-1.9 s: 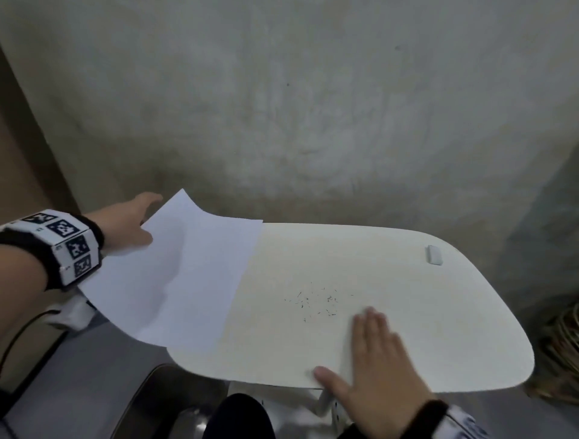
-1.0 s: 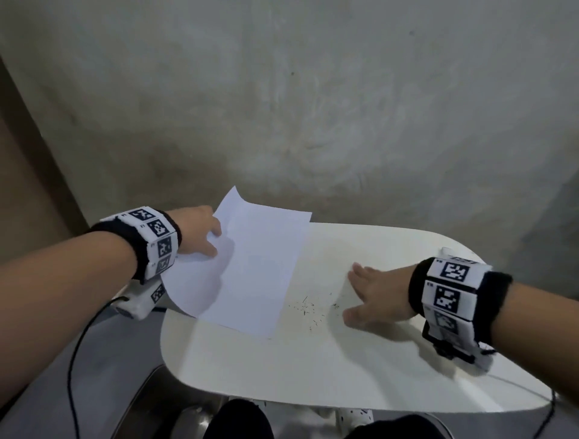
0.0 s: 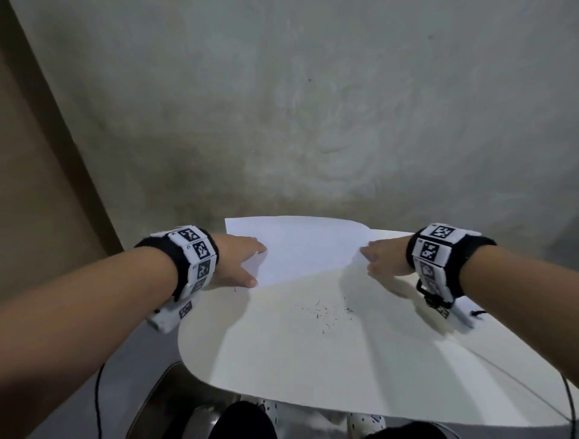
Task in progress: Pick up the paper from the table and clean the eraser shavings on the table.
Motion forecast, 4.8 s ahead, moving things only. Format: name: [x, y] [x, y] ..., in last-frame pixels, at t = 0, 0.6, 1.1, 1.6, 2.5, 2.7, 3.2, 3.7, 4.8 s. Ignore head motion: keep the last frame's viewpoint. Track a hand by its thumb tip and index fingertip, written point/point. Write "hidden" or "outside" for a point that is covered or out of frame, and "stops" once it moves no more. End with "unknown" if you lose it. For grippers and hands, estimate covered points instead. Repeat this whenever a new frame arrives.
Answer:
white sheet of paper: [300, 246] [327, 250] [311, 250] [312, 248] [287, 246] [288, 246] [287, 249] [292, 246] [292, 246]
left hand: [257, 281]/[262, 246] [259, 272]/[276, 247] [250, 281]/[265, 254] [261, 273]/[282, 241] [252, 277]/[263, 245] [253, 279]/[261, 247] [253, 288]/[259, 254] [327, 344]/[315, 283] [330, 320]/[320, 266]
right hand: [370, 265]/[373, 261] [440, 356]/[459, 333] [431, 421]/[414, 338] [331, 303]/[328, 277] [523, 374]/[538, 375] [373, 362]/[395, 317] [361, 423]/[374, 335] [401, 379]/[413, 314] [399, 256]/[401, 260]

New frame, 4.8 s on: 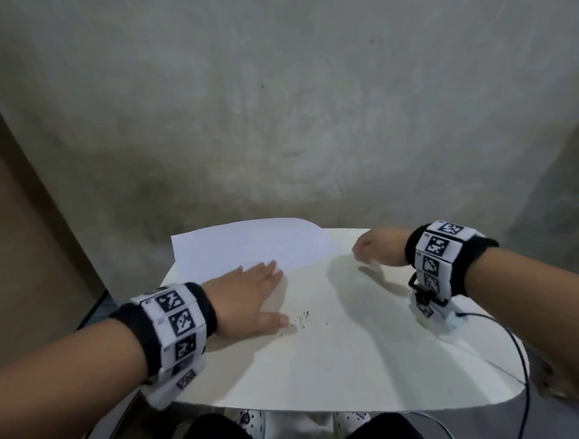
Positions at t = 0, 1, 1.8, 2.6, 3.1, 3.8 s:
white sheet of paper: [251, 248] [257, 252] [255, 252] [246, 260] stops
left hand: [287, 321]/[280, 268] [269, 297]/[260, 256] [250, 300]/[242, 261] [295, 408]/[289, 316] [269, 408]/[229, 376] [204, 407]/[199, 318]
right hand: [355, 253]/[360, 257] [342, 326]/[338, 290] [260, 317]/[268, 295] [332, 377]/[376, 396] [326, 404]/[341, 320] [312, 346]/[317, 296]

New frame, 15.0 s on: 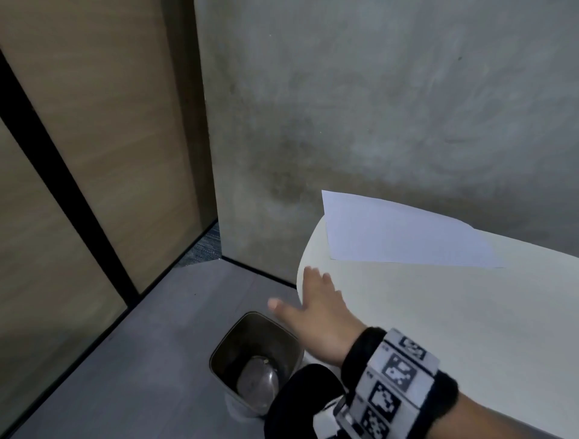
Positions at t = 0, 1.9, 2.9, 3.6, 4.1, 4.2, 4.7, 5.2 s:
white sheet of paper: [402, 233] [402, 233] [402, 233] [402, 233] [401, 238] [401, 239] [484, 297] [502, 306]

